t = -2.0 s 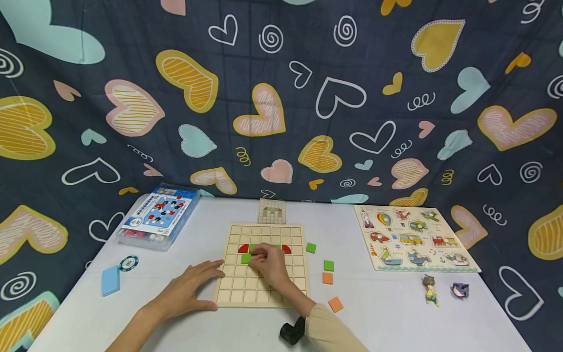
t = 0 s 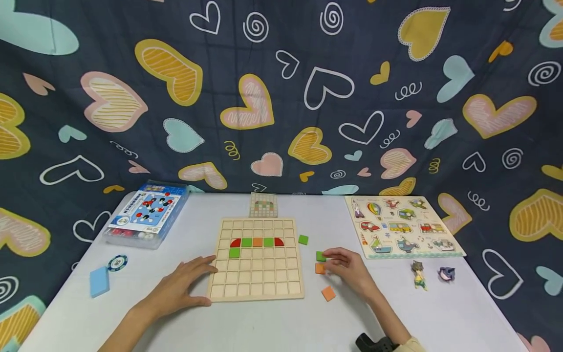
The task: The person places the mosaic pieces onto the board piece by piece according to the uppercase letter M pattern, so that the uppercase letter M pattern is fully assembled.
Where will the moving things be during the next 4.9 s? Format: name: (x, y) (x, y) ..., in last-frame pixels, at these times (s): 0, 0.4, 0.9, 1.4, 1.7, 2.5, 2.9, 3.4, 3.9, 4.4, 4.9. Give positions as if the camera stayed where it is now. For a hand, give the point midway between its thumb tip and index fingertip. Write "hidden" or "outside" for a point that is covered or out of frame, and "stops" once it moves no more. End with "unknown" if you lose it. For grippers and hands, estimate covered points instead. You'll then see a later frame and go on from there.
orange square mosaic tile: (328, 293) (328, 293) (325, 277) (305, 265) (290, 263) (253, 262) (243, 263) (238, 265) (235, 265) stops
right hand: (319, 261) (325, 289) (325, 276) (307, 264) (291, 262) (254, 263) (241, 263) (236, 264) (234, 264) (235, 264) (276, 248)

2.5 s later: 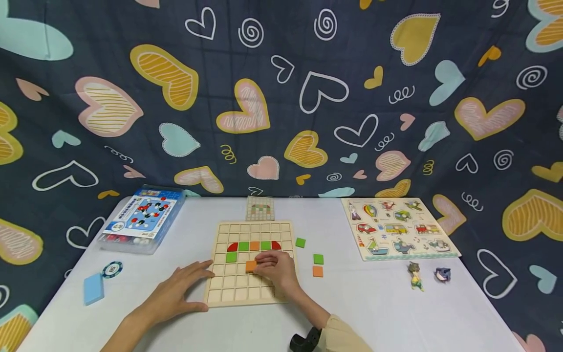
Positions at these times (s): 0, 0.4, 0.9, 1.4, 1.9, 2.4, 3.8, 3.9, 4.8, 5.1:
orange square mosaic tile: (251, 266) (240, 267) (235, 268) (233, 269) stops
green square mosaic tile: (300, 242) (300, 242) (300, 242) (300, 242) (300, 242) (300, 242) (300, 242) (299, 242) (266, 253) (259, 257)
right hand: (252, 266) (238, 266) (233, 267) (232, 268) (232, 267) (273, 251) (299, 240) (298, 241) (265, 251) (257, 255)

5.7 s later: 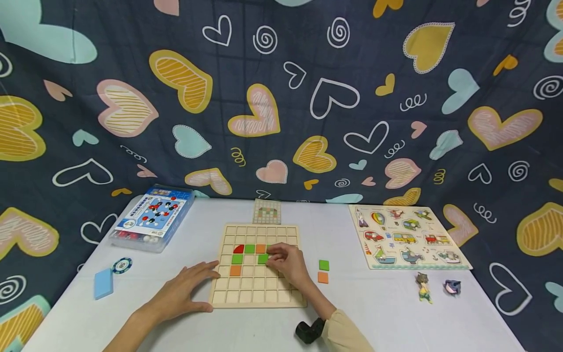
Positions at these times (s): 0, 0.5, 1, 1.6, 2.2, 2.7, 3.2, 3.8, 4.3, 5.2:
green square mosaic tile: (324, 265) (324, 265) (324, 265) (324, 265) (324, 259) (311, 257) (293, 259) (286, 259) stops
right hand: (263, 256) (263, 256) (290, 254) (326, 265) (325, 260) (312, 257) (295, 257) (287, 258) (284, 257) (326, 270)

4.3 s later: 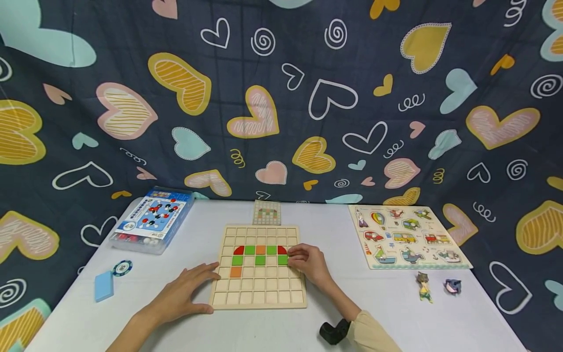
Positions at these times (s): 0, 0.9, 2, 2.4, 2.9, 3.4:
orange square mosaic tile: (323, 278) (323, 278) (316, 274) (304, 270) (290, 271) (286, 271)
right hand: (284, 257) (326, 271) (318, 273) (306, 270) (291, 270) (287, 271)

